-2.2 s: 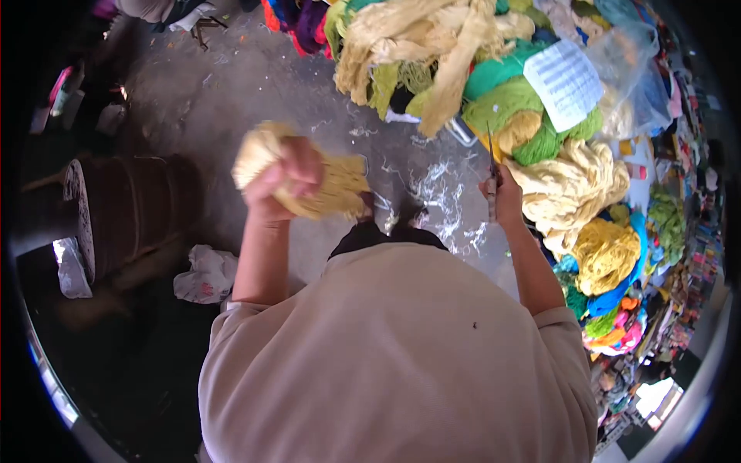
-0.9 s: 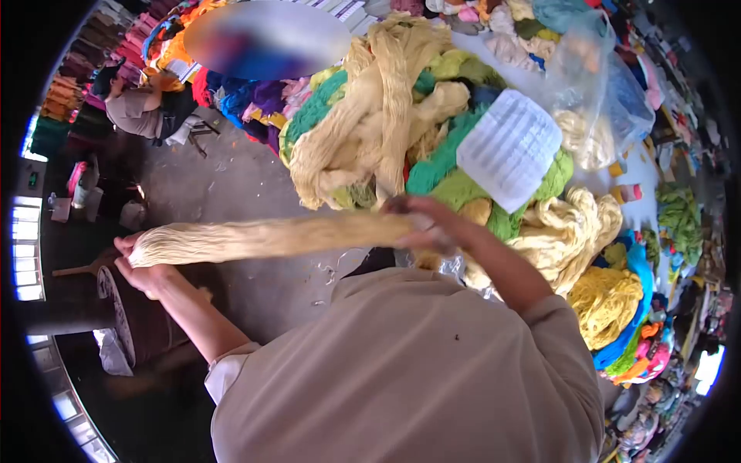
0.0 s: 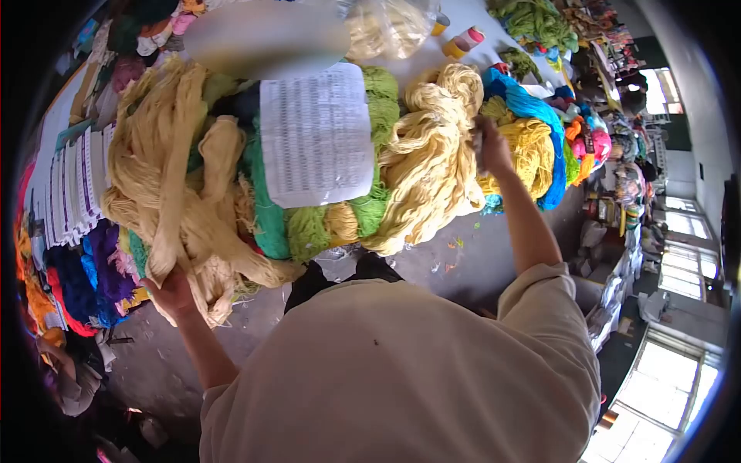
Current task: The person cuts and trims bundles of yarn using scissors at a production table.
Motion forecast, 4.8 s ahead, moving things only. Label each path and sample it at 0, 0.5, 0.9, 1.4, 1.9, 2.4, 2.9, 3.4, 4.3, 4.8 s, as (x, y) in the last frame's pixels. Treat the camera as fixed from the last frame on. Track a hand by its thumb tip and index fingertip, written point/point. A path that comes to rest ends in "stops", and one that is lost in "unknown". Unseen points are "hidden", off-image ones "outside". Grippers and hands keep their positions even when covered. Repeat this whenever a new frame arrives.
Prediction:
large scissors with wrapped handle: (478, 139) (427, 133) (545, 148) (633, 422) (472, 431) outside outside outside (375, 377) (423, 321)
pale yellow yarn skein: (174, 174) (160, 222) stops
pale yellow yarn skein: (426, 162) (409, 178) (463, 179) (550, 299) (340, 409) outside outside outside (294, 449) (287, 447)
left hand: (141, 280)/(153, 256) (273, 342)/(272, 334) (343, 297)/(344, 289) (429, 350)/(436, 356) outside outside outside outside outside outside
right hand: (481, 128)/(474, 122) (430, 140)/(426, 123) (533, 169)/(526, 136) (622, 416)/(632, 417) (454, 432)/(437, 421) outside outside outside (368, 378)/(365, 377) (408, 332)/(405, 319)

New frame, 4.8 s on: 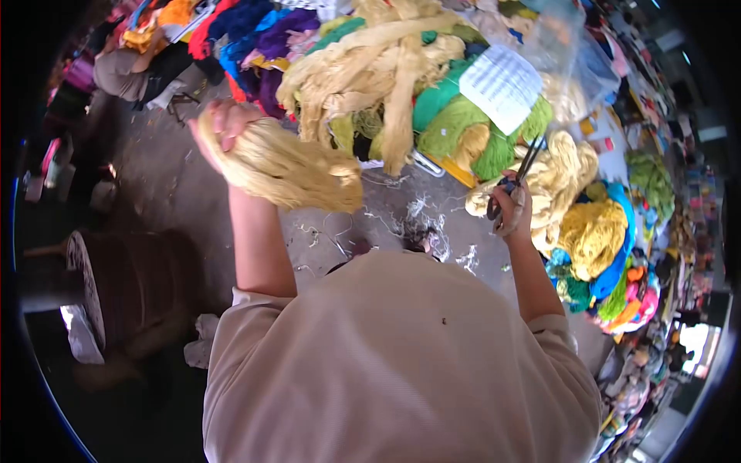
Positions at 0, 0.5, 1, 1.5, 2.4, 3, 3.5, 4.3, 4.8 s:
large scissors with wrapped handle: (515, 185) (429, 155) (389, 152) (391, 200) (450, 137) (471, 193) (466, 154) (331, 193) (345, 190)
pale yellow yarn skein: (278, 168) (325, 170) (275, 170) (283, 151) (283, 179) (297, 151) (296, 149) (257, 105) (259, 170)
left hand: (187, 122)/(209, 109) (415, 206)/(426, 91) (177, 170)/(249, 86) (208, 146)/(260, 85) (182, 136)/(228, 142) (379, 200)/(397, 97) (233, 158)/(219, 94) (204, 82)/(227, 85) (189, 168)/(245, 187)
right hand: (496, 189)/(504, 174) (383, 198)/(406, 108) (373, 164)/(366, 116) (390, 187)/(370, 204) (404, 153)/(420, 116) (440, 207)/(456, 162) (435, 165)/(445, 108) (326, 196)/(304, 193) (336, 230)/(337, 203)

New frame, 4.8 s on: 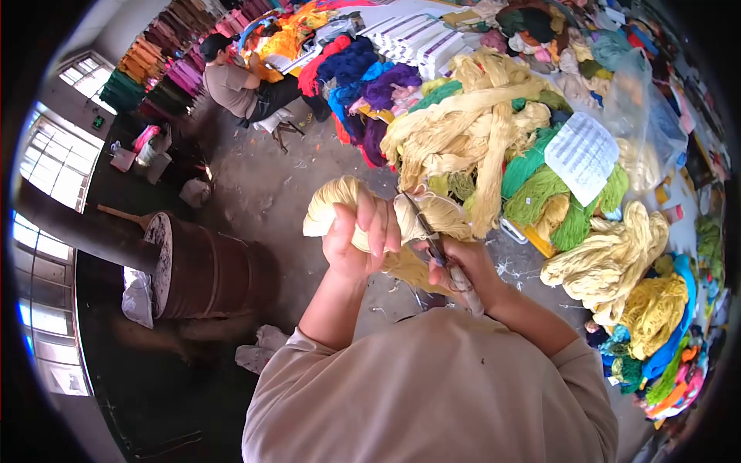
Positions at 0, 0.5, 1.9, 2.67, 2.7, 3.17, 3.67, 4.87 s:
large scissors with wrapped handle: (435, 244) (451, 255) (471, 230) (482, 242) (484, 243) (507, 238) (532, 203) (428, 248)
pale yellow yarn skein: (376, 218) (402, 220) (397, 193) (355, 194) (352, 195) (354, 201) (428, 209) (416, 190)
left hand: (326, 204)/(362, 227) (363, 206)/(396, 225) (345, 155)/(374, 170) (357, 165)/(382, 185) (354, 163)/(377, 182) (362, 172)/(387, 195) (453, 255)/(452, 164) (375, 159)/(420, 149)
right hand: (423, 274)/(427, 254) (441, 270)/(433, 267) (476, 224)/(449, 230) (505, 231)/(469, 251) (501, 237)/(470, 257) (512, 237)/(486, 246) (498, 226)/(502, 172) (447, 247)/(420, 224)

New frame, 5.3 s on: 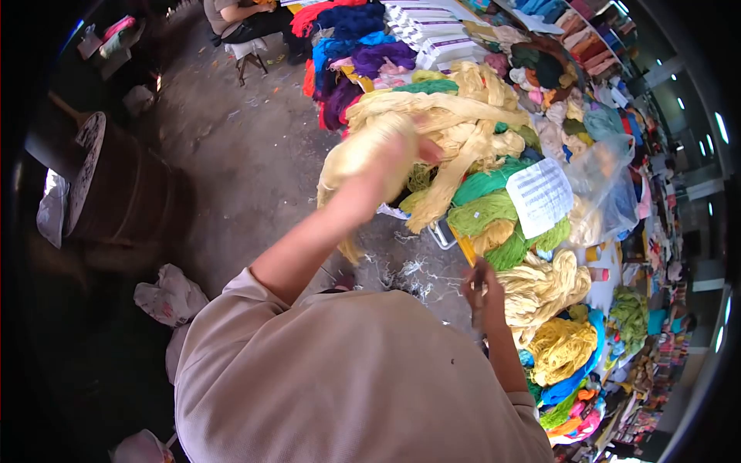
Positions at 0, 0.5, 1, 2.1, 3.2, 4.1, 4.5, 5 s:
large scissors with wrapped handle: (479, 295) (543, 262) (442, 250) (463, 242) (498, 285) (457, 267) (450, 270) (448, 274)
pale yellow yarn skein: (361, 156) (420, 193) (399, 173) (414, 175) (417, 201) (436, 209) (429, 201) (427, 214)
left hand: (402, 144)/(428, 125) (404, 229)/(421, 139) (336, 115)/(429, 111) (384, 125)/(432, 130) (473, 250)/(491, 196) (392, 151)/(463, 165) (381, 145)/(446, 154) (384, 150)/(446, 163)
right hand: (474, 273)/(476, 262) (494, 275)/(529, 225) (448, 247)/(426, 246) (440, 248)/(445, 225) (482, 274)/(501, 239) (457, 270)/(442, 262) (455, 265)/(434, 264) (452, 271)/(432, 272)

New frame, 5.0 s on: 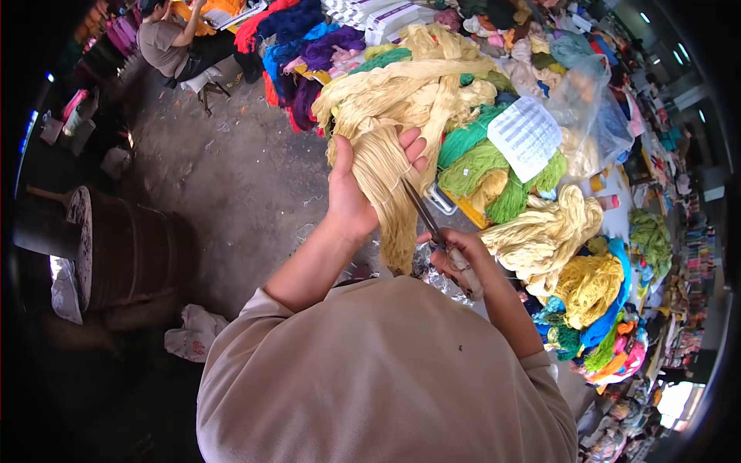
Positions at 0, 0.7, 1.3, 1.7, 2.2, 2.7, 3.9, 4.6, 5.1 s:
large scissors with wrapped handle: (439, 238) (426, 234) (463, 196) (482, 196) (494, 140) (518, 201) (670, 231) (603, 310) (483, 202)
pale yellow yarn skein: (384, 183) (384, 169) (397, 180) (377, 137) (467, 23) (437, 88) (445, 75) stops
pale yellow yarn skein: hidden hidden hidden hidden hidden hidden (639, 226) (569, 178) (439, 114)
left hand: (329, 133)/(400, 127) (343, 135)/(402, 134) (388, 113)/(427, 105) (299, 1)/(343, 17) outside (450, 38)/(450, 36) (577, 241)/(577, 241) (552, 85)/(599, 110) (419, 61)/(478, 69)
right hand: (442, 235)/(422, 241) (416, 235)/(408, 214) (444, 230)/(446, 166) (483, 225)/(467, 188) (472, 136)/(481, 125) (506, 187)/(524, 193) (660, 229)/(660, 225) (598, 303)/(614, 286) (481, 208)/(465, 196)

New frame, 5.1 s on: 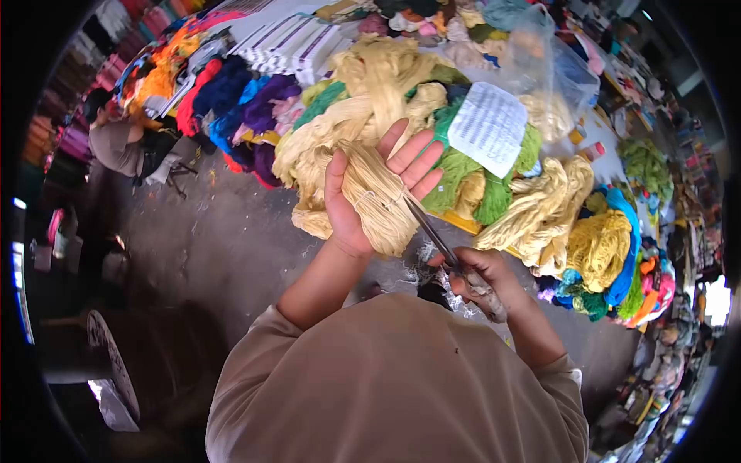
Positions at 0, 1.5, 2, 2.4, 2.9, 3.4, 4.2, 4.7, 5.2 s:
large scissors with wrapped handle: (454, 262) (525, 230) (537, 213) (476, 246) (476, 238) (519, 273) (514, 218) (474, 241) (457, 245)
pale yellow yarn skein: (376, 199) (417, 193) (407, 199) (406, 194) (406, 210) (392, 197) (408, 200) (395, 185) (389, 189)
left hand: (334, 145)/(403, 121) (491, 219)/(479, 157) (292, 188)/(335, 124) (349, 149)/(416, 123) (354, 157)/(411, 139) (334, 154)/(364, 140) (296, 170)/(349, 116) (340, 141)/(369, 109) (340, 144)/(372, 114)
right hand: (453, 270)/(434, 262) (494, 248)/(513, 198) (507, 237)/(510, 196) (474, 250)/(457, 247) (456, 260)/(449, 232) (506, 278)/(499, 268) (485, 246)/(489, 201) (475, 232)/(453, 240) (455, 256)/(438, 248)

